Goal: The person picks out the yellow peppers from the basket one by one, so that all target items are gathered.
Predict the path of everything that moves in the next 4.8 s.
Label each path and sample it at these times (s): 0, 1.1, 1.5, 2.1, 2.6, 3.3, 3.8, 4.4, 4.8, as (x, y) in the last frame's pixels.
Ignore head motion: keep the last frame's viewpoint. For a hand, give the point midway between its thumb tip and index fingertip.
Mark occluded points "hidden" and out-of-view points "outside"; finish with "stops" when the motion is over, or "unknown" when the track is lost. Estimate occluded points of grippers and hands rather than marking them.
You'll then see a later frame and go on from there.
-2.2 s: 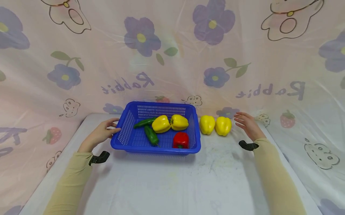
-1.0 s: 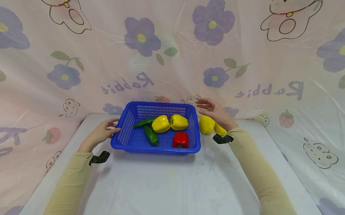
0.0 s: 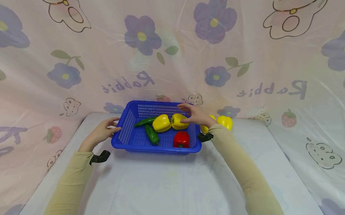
yellow bell pepper: (180, 122) (180, 122) (180, 122) (180, 122) (180, 123) (179, 123) (179, 120) (179, 116) (182, 114)
right hand: (180, 114) (177, 117) (177, 117) (177, 118) (177, 120) (176, 122) (177, 118) (180, 113) (184, 110)

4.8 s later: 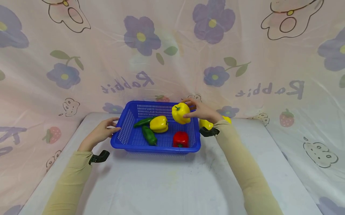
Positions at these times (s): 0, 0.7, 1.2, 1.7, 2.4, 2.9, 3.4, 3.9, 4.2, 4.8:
yellow bell pepper: (181, 113) (197, 118) (207, 123) (214, 132) (212, 144) stops
right hand: (184, 109) (202, 112) (214, 116) (220, 126) (219, 137) stops

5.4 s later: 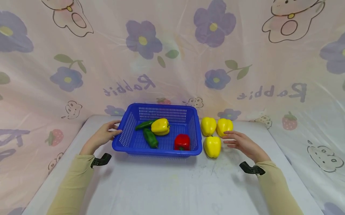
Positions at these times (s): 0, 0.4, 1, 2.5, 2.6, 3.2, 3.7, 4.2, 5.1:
right hand: (228, 134) (223, 123) (207, 117) (175, 118) (174, 118) (171, 121) (169, 122) (169, 121) (166, 124)

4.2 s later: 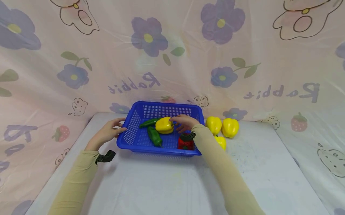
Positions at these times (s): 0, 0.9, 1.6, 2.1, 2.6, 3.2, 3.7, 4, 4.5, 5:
yellow bell pepper: (164, 125) (164, 125) (164, 126) (166, 125) (170, 120) (179, 119) (188, 114) (195, 112) (206, 113) (219, 118)
right hand: (173, 120) (171, 123) (170, 123) (171, 122) (175, 117) (183, 114) (194, 109) (201, 106) (213, 107) (225, 111)

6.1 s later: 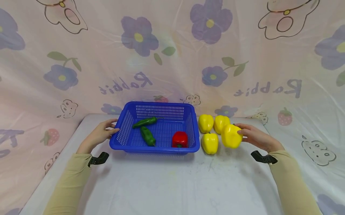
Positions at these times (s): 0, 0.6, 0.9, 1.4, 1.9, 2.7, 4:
yellow bell pepper: (232, 136) (233, 143) (232, 145) (231, 146) (230, 145) stops
right hand: (237, 129) (238, 135) (236, 137) stops

